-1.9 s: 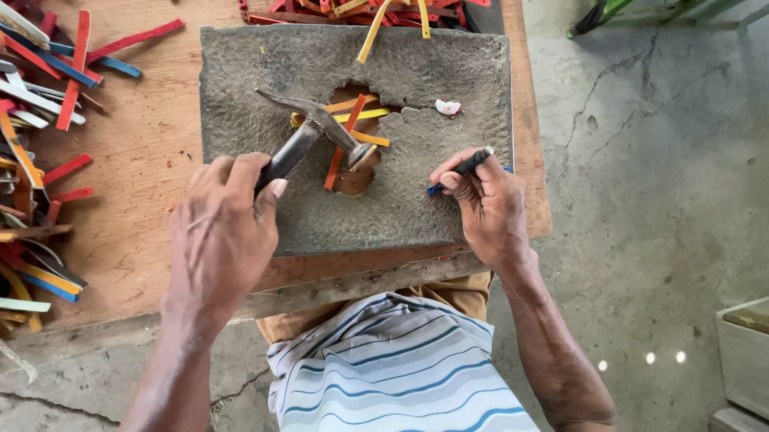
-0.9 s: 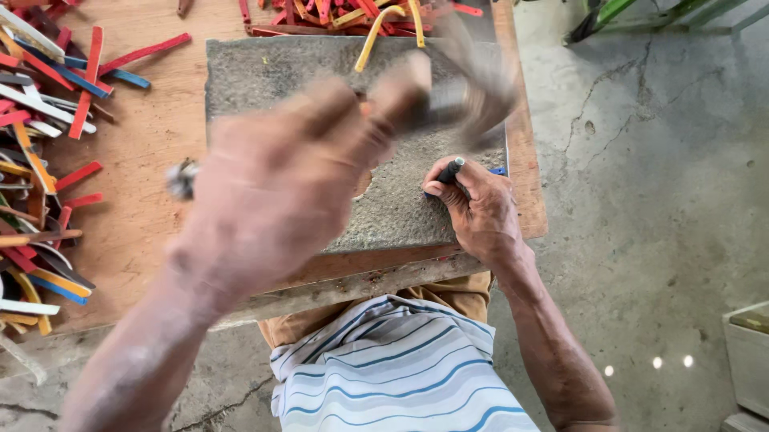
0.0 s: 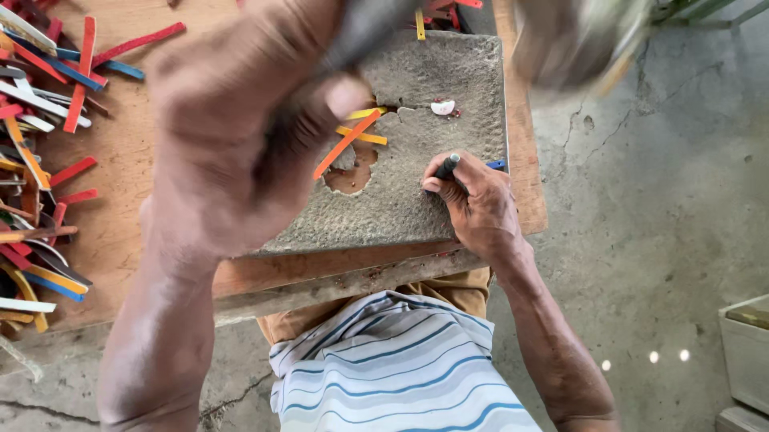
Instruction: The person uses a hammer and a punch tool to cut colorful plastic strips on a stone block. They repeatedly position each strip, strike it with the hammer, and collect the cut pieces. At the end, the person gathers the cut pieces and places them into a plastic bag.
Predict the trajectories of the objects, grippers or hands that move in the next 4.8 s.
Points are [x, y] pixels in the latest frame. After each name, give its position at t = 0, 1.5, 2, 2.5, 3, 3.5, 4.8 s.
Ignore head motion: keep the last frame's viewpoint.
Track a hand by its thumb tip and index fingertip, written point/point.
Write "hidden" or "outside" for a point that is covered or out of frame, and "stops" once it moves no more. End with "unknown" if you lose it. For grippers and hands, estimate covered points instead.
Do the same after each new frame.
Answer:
metal hammer: [330, 60] [269, 201] stops
black punch tool: [446, 169] [519, 183] [507, 176] [540, 180] [541, 177] [468, 177] [455, 174]
blue strip: [466, 174] [418, 61] [331, 14] stops
light orange strip: [362, 136] [362, 136] [362, 136] [461, 146] [458, 184] [439, 190] [424, 183]
left hand: [359, 124]/[428, 70] [360, 86]/[375, 85] [342, 107]/[341, 118] [443, 129]/[449, 139] [400, 210]/[425, 171] [407, 195]/[426, 154] [416, 225]/[414, 191]
right hand: [425, 181]/[432, 175] [497, 182]/[503, 173] [482, 175]/[487, 164] [522, 180]/[526, 168] [516, 173]/[522, 166] [447, 183]/[452, 172] [431, 181]/[435, 172]

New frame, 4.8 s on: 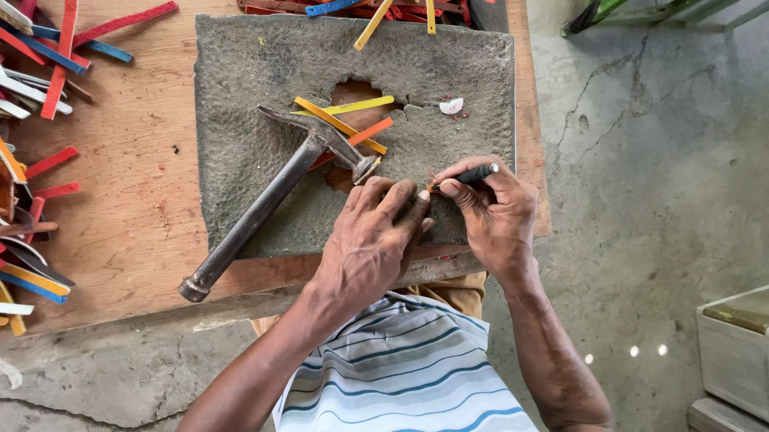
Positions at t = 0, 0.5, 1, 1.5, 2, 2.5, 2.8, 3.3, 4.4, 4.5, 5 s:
metal hammer: [269, 199] [269, 199] [269, 199] [269, 199] [277, 185] outside outside outside [281, 152] stops
black punch tool: [466, 178] [464, 177] [464, 183] [470, 180] [462, 177] [461, 174] [460, 174] [458, 175] [486, 187] [487, 191] [528, 163]
light orange strip: [437, 188] [438, 189] [439, 191] [442, 191] [440, 190] hidden hidden hidden [448, 193] [450, 199] [461, 214]
left hand: [425, 229]/[423, 194] [424, 230]/[424, 196] [401, 215]/[404, 194] [280, 230]/[244, 186] [278, 209]/[256, 190] [289, 102]/outside [292, 85]/[364, 11] [317, 70]/[365, 4] [422, 210]/[421, 177] [447, 213]/[446, 188] [455, 203]/[455, 186]
right hand: [441, 185]/[445, 174] [438, 184]/[444, 176] [438, 192]/[440, 180] [443, 187]/[444, 178] [437, 187]/[439, 178] [437, 184]/[439, 181] [438, 184]/[443, 183] [443, 183]/[441, 183] [456, 186]/[462, 180] [459, 193]/[466, 186] [511, 168]/[505, 155]

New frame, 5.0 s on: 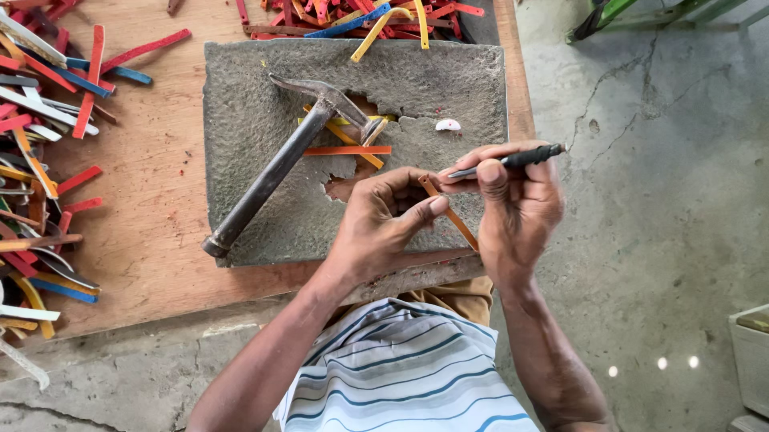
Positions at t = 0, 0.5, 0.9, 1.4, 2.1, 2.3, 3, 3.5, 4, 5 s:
metal hammer: [279, 166] [279, 166] [279, 166] [279, 166] [279, 166] [279, 166] [283, 158] [280, 138] [380, 85] [355, 128]
black punch tool: [507, 162] [504, 122] [468, 105] [490, 99] [465, 179] [463, 179] [457, 181] [451, 181] [456, 180] [451, 184]
light orange strip: [452, 216] [450, 199] [449, 186] [457, 199] [438, 193] [435, 194] [433, 195] [430, 196] hidden hidden
left hand: [443, 204]/[444, 188] [437, 198]/[457, 173] [417, 220]/[421, 202] [422, 208]/[437, 190] [406, 217]/[417, 189] [408, 223]/[421, 194] [299, 183]/[268, 153] [297, 147]/[274, 147] [367, 103]/[422, 50] [341, 151]/[358, 100]
right hand: [490, 167]/[487, 156] [478, 123]/[485, 113] [448, 109]/[455, 106] [463, 105]/[470, 102] [444, 184]/[446, 176] [443, 184]/[445, 179] [436, 188]/[438, 180] [433, 187]/[433, 182] stops

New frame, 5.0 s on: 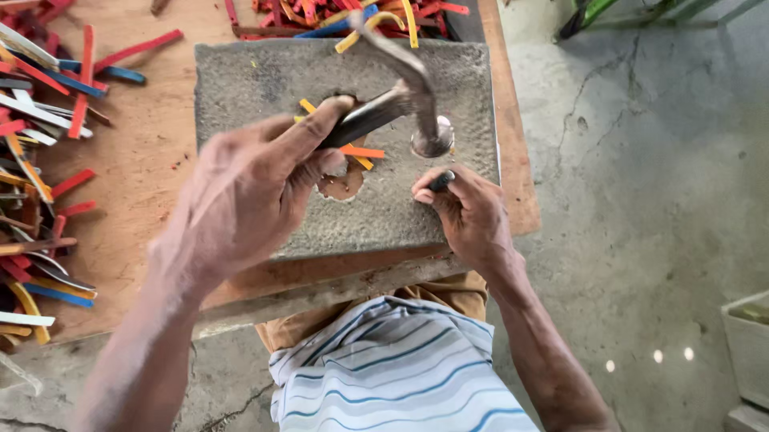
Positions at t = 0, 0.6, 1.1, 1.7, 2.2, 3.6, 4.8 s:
metal hammer: [342, 130] [286, 184] [268, 200] stops
black punch tool: [440, 182] [458, 176] [516, 194] [502, 188] [502, 185] [521, 190] [470, 170]
light orange strip: hidden [420, 194] [462, 198] [339, 31] stops
lemon yellow strip: [331, 116] [331, 116] [331, 116] [366, 94] [417, 102] [97, 166] [97, 166]
golden yellow strip: [339, 136] [339, 136] [339, 136] [339, 136] hidden [458, 165] [421, 181]
left hand: [328, 153]/[343, 102] [297, 190]/[282, 171] [411, 174]/[427, 180] [338, 106]/[337, 108] [387, 103]/[386, 108] [422, 158]/[428, 173] [396, 187]/[407, 163]
right hand: [421, 192]/[425, 186] [436, 181]/[438, 179] [499, 195]/[504, 182] [478, 186]/[484, 178] [482, 185]/[488, 176] [510, 189]/[507, 180] [446, 176]/[448, 172]

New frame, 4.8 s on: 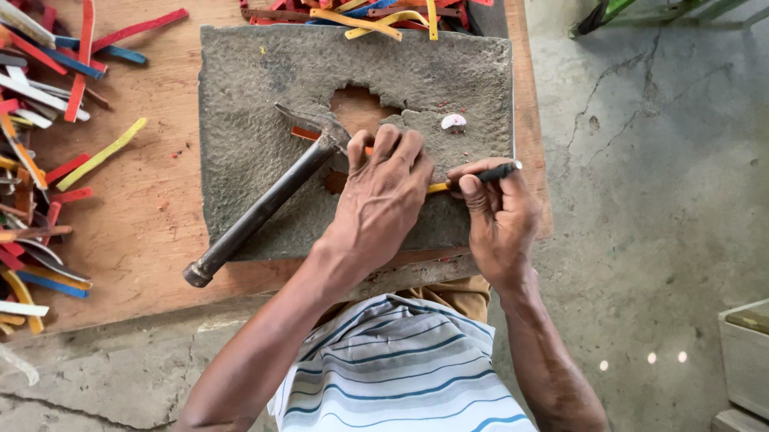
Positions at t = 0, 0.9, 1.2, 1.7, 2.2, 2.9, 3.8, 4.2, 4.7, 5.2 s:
metal hammer: [276, 196] [276, 196] [276, 196] [278, 193] [276, 174] [285, 158] [380, 135] [371, 148] [271, 140] [258, 161]
black punch tool: [488, 175] [453, 178] [450, 179] [444, 179] [441, 175] [443, 176] [450, 178] [445, 182] [469, 170] [459, 179]
left hand: [409, 188]/[422, 164] [381, 221]/[406, 201] [359, 189]/[365, 183] [283, 220]/[253, 198] [284, 189]/[264, 183] [313, 168]/[305, 124] [334, 152]/[399, 110] [365, 176]/[398, 111] [277, 152]/[263, 134] [337, 163]/[323, 139]
right hand: [463, 180]/[465, 175] [432, 183]/[438, 174] [428, 186]/[431, 176] [420, 187]/[428, 177] [418, 189]/[419, 173] [421, 185]/[424, 180] [427, 185]/[429, 184] [427, 185]/[427, 182] [447, 179]/[444, 174] [435, 190]/[431, 179]

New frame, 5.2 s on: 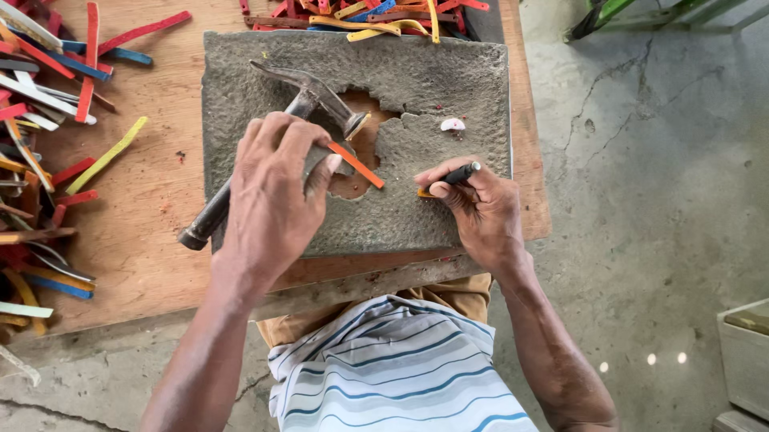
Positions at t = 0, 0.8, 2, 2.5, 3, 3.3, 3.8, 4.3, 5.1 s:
metal hammer: [258, 162] [265, 137] [298, 126] [266, 157] [266, 157] [266, 157] [266, 157] [266, 157] [269, 148]
black punch tool: [455, 176] [451, 179] [464, 169] [478, 167] [476, 180] [515, 161] [535, 185] [474, 182] [459, 184]
golden yellow strip: [440, 193] [438, 193] [447, 191] [453, 194] [461, 201] [475, 162] [472, 204] [441, 197] [434, 195]
left hand: [335, 163]/[321, 139] [273, 154]/[248, 142] [314, 144]/[302, 110] [354, 164]/[343, 154] [425, 162]/[439, 154] [464, 204]/[456, 182] [440, 202]/[440, 192] [424, 205]/[421, 188] [293, 166]/[273, 137]
right hand: [432, 187]/[428, 177] [428, 186]/[428, 177] [439, 178]/[440, 174] [461, 172]/[455, 171] [454, 200]/[451, 191] [501, 163]/[490, 155] [510, 188]/[511, 178] [450, 190]/[449, 182] [434, 192]/[435, 185]

